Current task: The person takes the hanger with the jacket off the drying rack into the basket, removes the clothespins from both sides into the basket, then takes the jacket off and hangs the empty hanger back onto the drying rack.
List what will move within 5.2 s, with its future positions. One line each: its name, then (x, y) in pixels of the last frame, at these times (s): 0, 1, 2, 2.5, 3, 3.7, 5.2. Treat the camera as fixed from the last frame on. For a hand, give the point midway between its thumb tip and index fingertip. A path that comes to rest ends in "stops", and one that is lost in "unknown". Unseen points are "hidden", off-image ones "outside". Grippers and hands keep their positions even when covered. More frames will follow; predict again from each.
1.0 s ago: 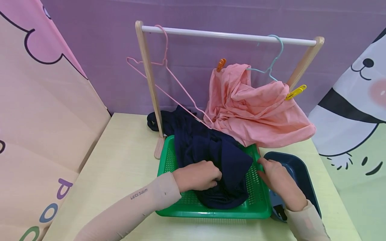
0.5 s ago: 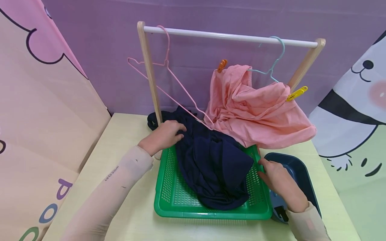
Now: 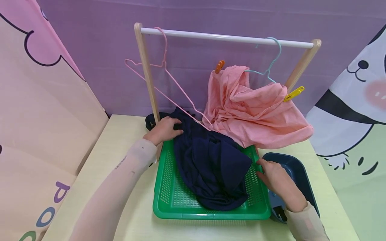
navy garment: (206, 158) (215, 164) (207, 156) (207, 158) (215, 165) (209, 162) (212, 164)
left hand: (178, 127) (214, 154) (221, 180) (208, 184) (205, 163) (179, 134) (202, 143)

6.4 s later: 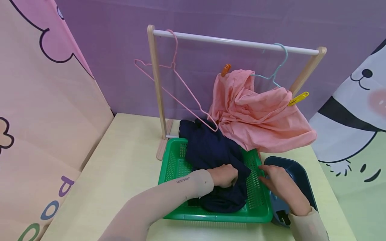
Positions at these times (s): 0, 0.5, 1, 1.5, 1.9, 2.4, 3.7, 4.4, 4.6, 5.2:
navy garment: (214, 159) (214, 158) (216, 165) (216, 165) (216, 165) (217, 165) (221, 168) (224, 174) (224, 174) (217, 174)
left hand: (225, 183) (225, 180) (201, 142) (185, 128) (184, 128) (197, 128) (219, 193) (208, 175) (207, 175) (214, 143)

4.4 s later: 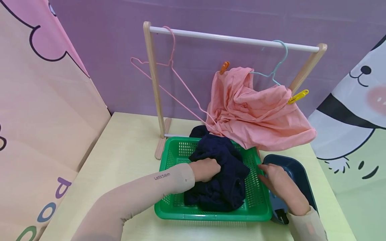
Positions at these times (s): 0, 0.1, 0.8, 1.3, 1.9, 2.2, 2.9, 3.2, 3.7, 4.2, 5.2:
navy garment: (223, 173) (223, 173) (216, 173) (217, 172) (217, 173) (218, 174) (228, 193) (223, 188) (225, 184) (216, 176) (217, 175)
left hand: (207, 174) (206, 174) (213, 142) (208, 135) (211, 138) (213, 144) (226, 180) (217, 180) (210, 187) (209, 153) (198, 141)

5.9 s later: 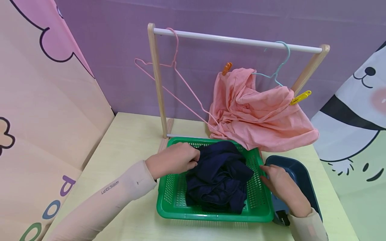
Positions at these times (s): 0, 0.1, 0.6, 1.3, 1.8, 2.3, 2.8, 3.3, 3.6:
left hand: (191, 164) (190, 164) (187, 162) (165, 161) (165, 158) (179, 133) (212, 93) stops
right hand: (252, 172) (252, 172) (252, 172) (251, 172) (252, 172) (267, 157) (298, 133) (293, 118) (294, 115)

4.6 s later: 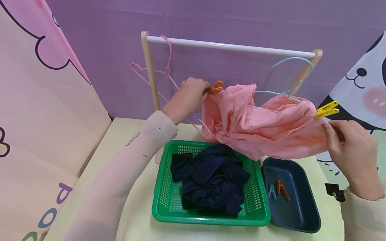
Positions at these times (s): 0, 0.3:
pink jacket: (261, 124) (267, 131)
light blue hanger: (288, 92) (301, 100)
yellow clothespin: (326, 110) (338, 117)
orange clothespin: (217, 88) (223, 99)
left hand: (207, 94) (209, 108)
right hand: (318, 124) (325, 130)

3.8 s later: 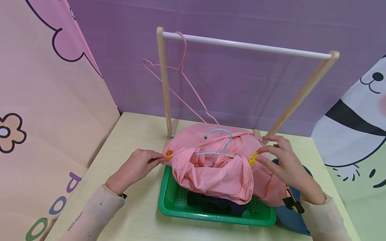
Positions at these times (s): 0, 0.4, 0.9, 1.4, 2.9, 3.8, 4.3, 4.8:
pink jacket: (222, 166) (222, 166) (223, 166) (223, 165) (223, 165) (206, 169) (215, 177) (239, 158)
light blue hanger: (224, 151) (224, 151) (224, 151) (224, 151) (224, 151) (227, 131) (226, 143) (225, 149)
yellow clothespin: (253, 159) (257, 158) (283, 153) (290, 170) (280, 176) stops
right hand: (250, 157) (255, 153) (279, 152) (284, 168) (271, 161) (200, 163) (172, 151) (166, 154)

